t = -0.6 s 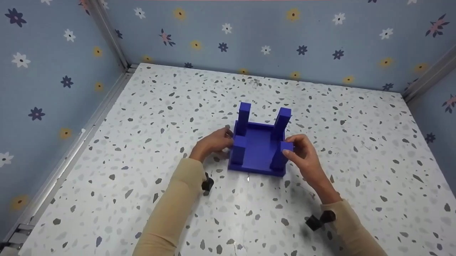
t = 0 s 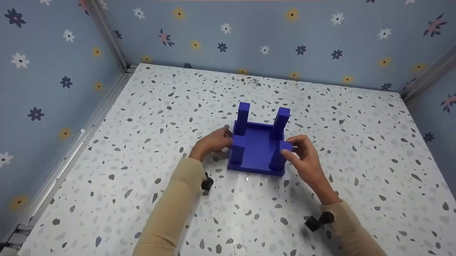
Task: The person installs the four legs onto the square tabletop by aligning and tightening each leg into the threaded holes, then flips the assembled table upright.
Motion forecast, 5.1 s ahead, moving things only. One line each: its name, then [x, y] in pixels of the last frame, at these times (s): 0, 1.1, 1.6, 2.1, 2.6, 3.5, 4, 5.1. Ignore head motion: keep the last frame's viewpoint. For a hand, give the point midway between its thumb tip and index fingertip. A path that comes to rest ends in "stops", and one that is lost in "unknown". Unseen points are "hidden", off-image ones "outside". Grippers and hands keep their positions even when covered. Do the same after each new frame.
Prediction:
left hand: [230, 136] [229, 135] [228, 136] [229, 136] [228, 136] [229, 136] [230, 136] [228, 127]
right hand: [280, 143] [280, 143] [280, 143] [293, 133] [286, 134] [277, 137] [278, 139] [280, 133]

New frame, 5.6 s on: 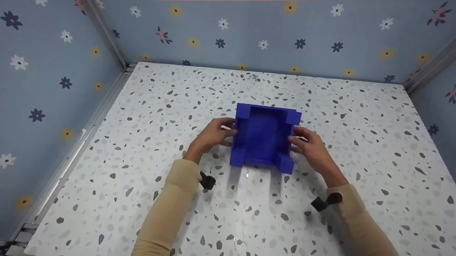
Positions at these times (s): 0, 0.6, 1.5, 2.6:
small blue four-legged table: [264, 136] [269, 131] [272, 132] [272, 127]
left hand: [233, 124] [234, 117] [238, 113] [238, 116]
right hand: [284, 129] [291, 120] [297, 124] [296, 128]

